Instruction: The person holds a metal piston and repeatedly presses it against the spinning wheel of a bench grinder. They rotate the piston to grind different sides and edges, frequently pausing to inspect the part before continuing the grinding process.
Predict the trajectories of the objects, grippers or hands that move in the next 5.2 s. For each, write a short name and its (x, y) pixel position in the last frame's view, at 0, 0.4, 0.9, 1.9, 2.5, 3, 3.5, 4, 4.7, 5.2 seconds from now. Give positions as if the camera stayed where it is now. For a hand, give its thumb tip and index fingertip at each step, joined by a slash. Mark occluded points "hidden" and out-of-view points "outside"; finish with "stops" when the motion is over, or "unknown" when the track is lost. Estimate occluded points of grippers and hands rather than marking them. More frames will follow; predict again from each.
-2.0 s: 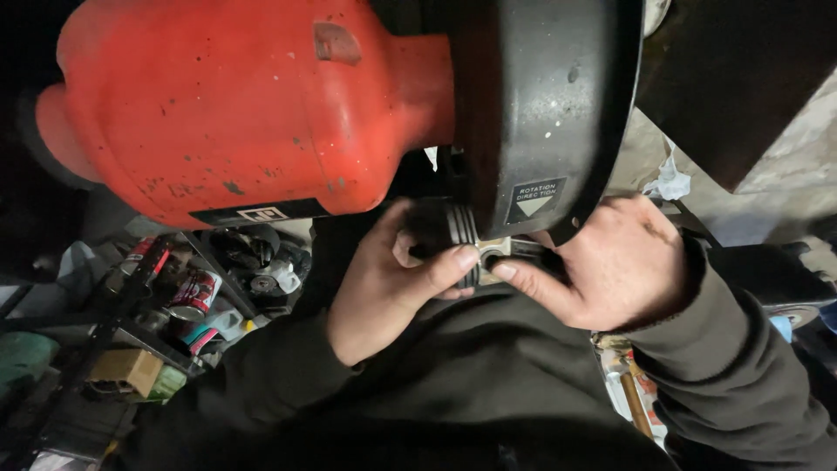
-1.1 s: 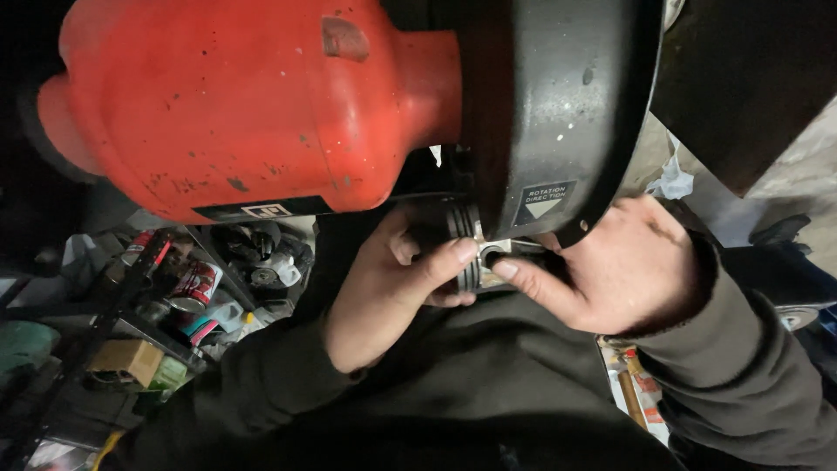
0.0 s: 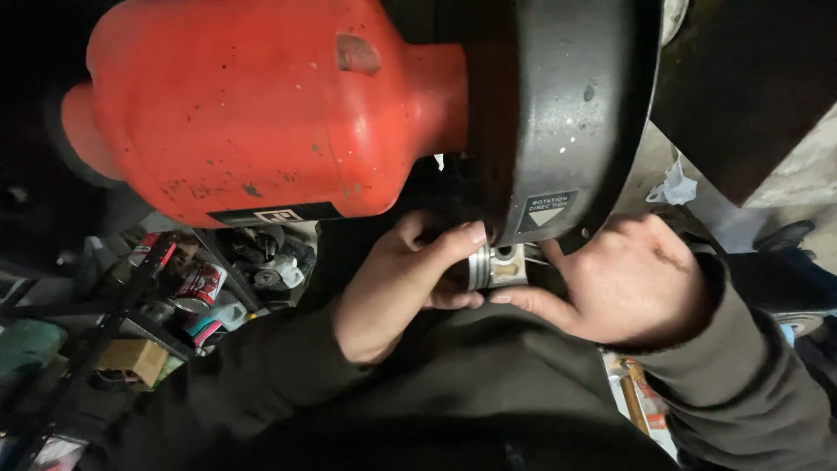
metal piston with connecting rod: (494, 255) (482, 254) (487, 247) (517, 253) (520, 248) (501, 243) (495, 239) (491, 238) (503, 234) (503, 234)
left hand: (470, 231)/(469, 224) (457, 220)/(469, 228) (459, 226)/(474, 218) (496, 273)/(492, 221) (498, 254)/(493, 237) (477, 230)/(489, 228) (471, 236)/(476, 232) (469, 246)/(469, 207) (478, 263)/(466, 197) (482, 276)/(468, 202)
right hand: (501, 294)/(564, 245) (504, 299)/(546, 242) (503, 299)/(534, 239) (515, 293)/(565, 241) (519, 292)/(563, 253) (517, 278)/(545, 247) (505, 286)/(526, 234) (500, 288)/(533, 234) (509, 283)/(547, 229) (507, 283)/(554, 221)

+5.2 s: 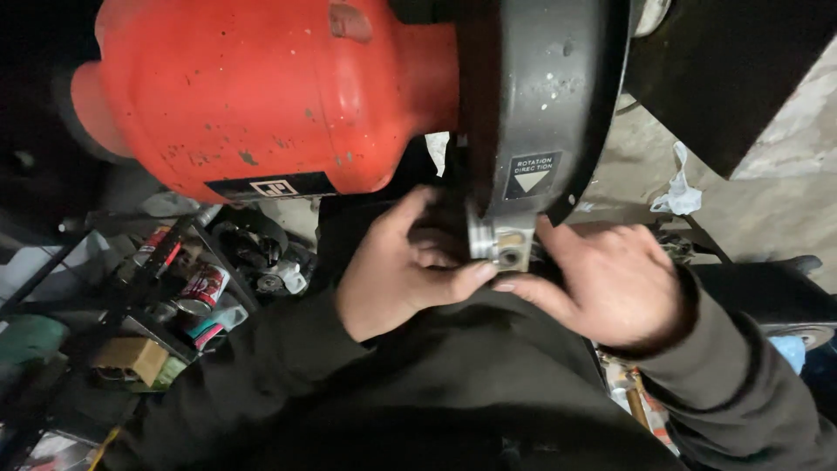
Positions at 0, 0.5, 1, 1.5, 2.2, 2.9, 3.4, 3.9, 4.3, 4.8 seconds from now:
metal piston with connecting rod: (498, 241) (502, 239) (502, 239) (496, 245) (468, 226) (554, 290) (529, 225) (529, 229) (511, 230) (508, 232)
left hand: (480, 278)/(465, 213) (480, 246)/(474, 215) (477, 222)/(494, 222) (464, 223)/(484, 230) (460, 261)/(453, 221) (519, 332)/(533, 246) (506, 263)/(502, 207) (513, 245)/(511, 212) (497, 255)/(492, 218) (492, 261)/(491, 212)
right hand: (504, 286)/(544, 229) (508, 277)/(537, 239) (509, 270)/(540, 256) (505, 273)/(552, 261) (496, 283)/(541, 234) (557, 289)/(573, 237) (527, 270)/(564, 234) (532, 271)/(566, 245) (517, 275)/(553, 232) (517, 277)/(555, 226)

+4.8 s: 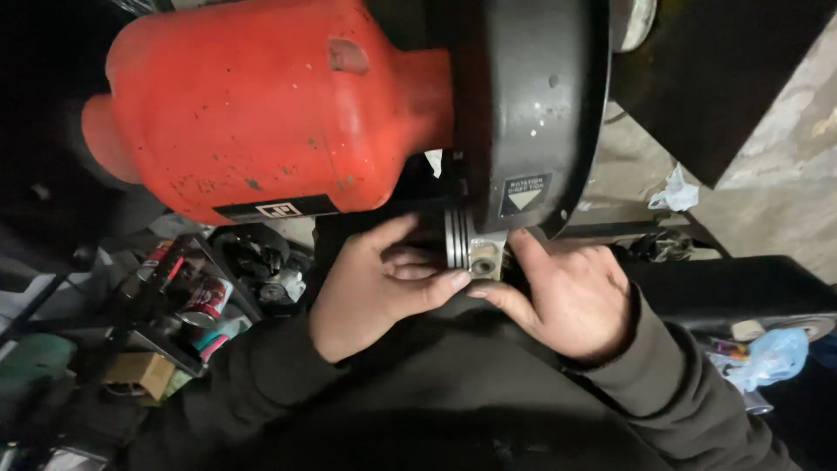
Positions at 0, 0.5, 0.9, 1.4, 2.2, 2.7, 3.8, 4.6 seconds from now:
metal piston with connecting rod: (473, 249) (473, 238) (474, 231) (483, 225) (555, 374) (570, 344) (516, 254) (513, 263)
left hand: (456, 278)/(457, 230) (455, 273)/(458, 217) (452, 270)/(458, 207) (460, 255)/(463, 206) (495, 422)/(540, 359) (530, 397)/(559, 315) (501, 284)/(484, 225) (499, 263)/(505, 244)
right hand: (482, 290)/(519, 241) (480, 285)/(512, 235) (480, 278)/(513, 221) (481, 268)/(512, 224) (553, 347)/(582, 304) (561, 340)/(593, 278) (523, 274)/(541, 265) (527, 265)/(546, 265)

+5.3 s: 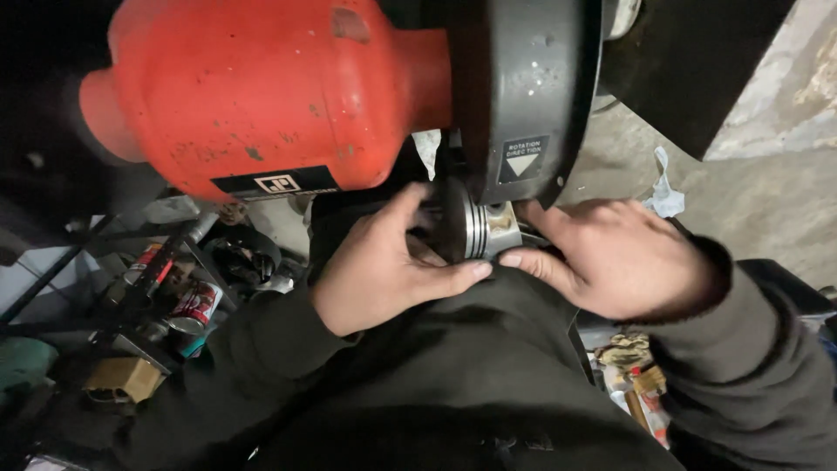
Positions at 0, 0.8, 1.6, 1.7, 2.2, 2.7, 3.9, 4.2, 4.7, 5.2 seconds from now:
metal piston with connecting rod: (481, 225) (481, 232) (476, 223) (476, 214) (486, 257) (478, 219) (472, 167) (466, 167) stops
left hand: (479, 273)/(456, 201) (461, 234)/(455, 220) (461, 231)/(455, 221) (460, 235)/(455, 221) (449, 315)/(472, 201) (457, 270)/(456, 158) (482, 202)/(420, 139) (475, 202)/(415, 143) stops
right hand: (517, 261)/(531, 203) (492, 269)/(541, 229) (501, 264)/(536, 225) (496, 263)/(526, 212) (521, 307)/(551, 236) (528, 257)/(534, 193) (499, 189)/(531, 159) (494, 182)/(526, 166) (487, 177)/(535, 178) (487, 176)/(539, 176)

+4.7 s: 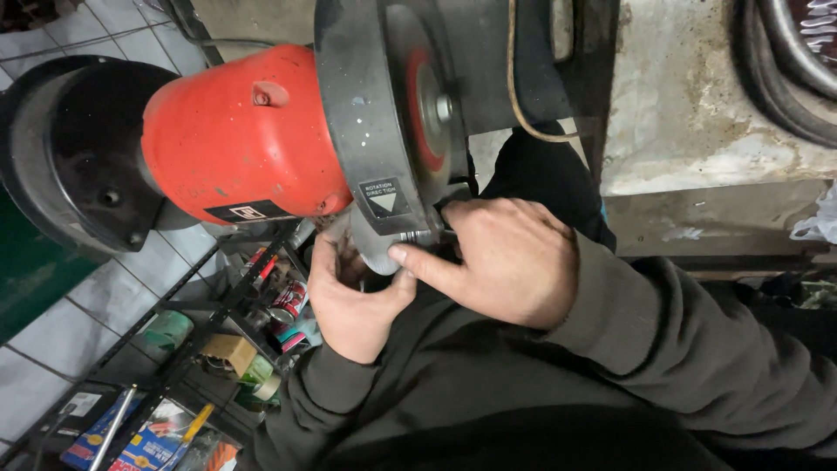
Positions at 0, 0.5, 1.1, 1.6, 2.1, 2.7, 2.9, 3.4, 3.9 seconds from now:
metal piston with connecting rod: (396, 238) (394, 236) (396, 232) (395, 239) (385, 243) (383, 244) (385, 241) (391, 264) (398, 260)
left hand: (410, 263)/(362, 208) (410, 263)/(361, 210) (408, 265)/(360, 218) (408, 267)/(357, 220) (399, 269)/(349, 225) (396, 274)/(342, 220) (399, 277)/(347, 223) (406, 311)/(355, 230) (402, 306)/(361, 226)
right hand: (403, 258)/(469, 253) (403, 257)/(473, 252) (405, 260)/(464, 237) (400, 265)/(467, 247) (393, 276)/(465, 234) (393, 280)/(464, 215) (395, 279)/(465, 216) (414, 317)/(460, 244) (449, 297)/(462, 255)

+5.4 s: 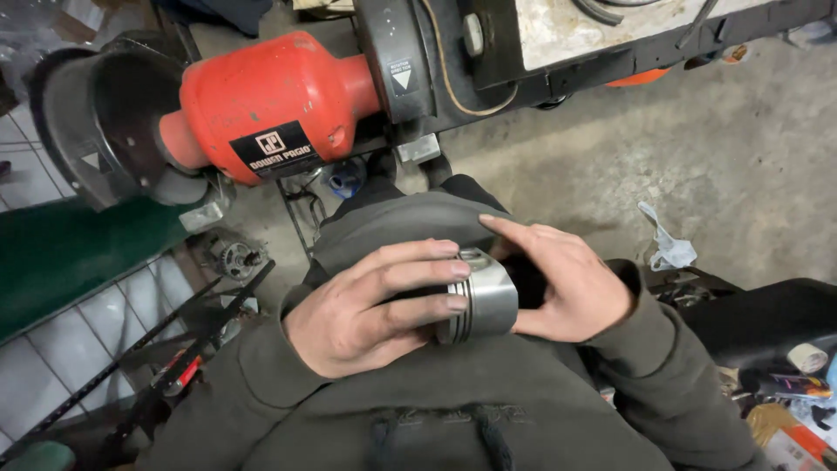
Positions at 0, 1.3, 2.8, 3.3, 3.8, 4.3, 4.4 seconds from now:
metal piston with connecting rod: (476, 297) (467, 290) (470, 243) (467, 238) (457, 236) (457, 231) (450, 231)
left hand: (427, 342)/(458, 304) (429, 338)/(465, 292) (465, 287)/(436, 210) (456, 276)/(437, 216) (447, 280)/(419, 211) (446, 276)/(419, 201) (442, 276)/(412, 199)
right hand: (493, 308)/(489, 223) (508, 325)/(494, 228) (499, 280)/(520, 252) (494, 258)/(510, 251) (484, 265)/(509, 253) (483, 267)/(517, 248) (478, 269)/(513, 244)

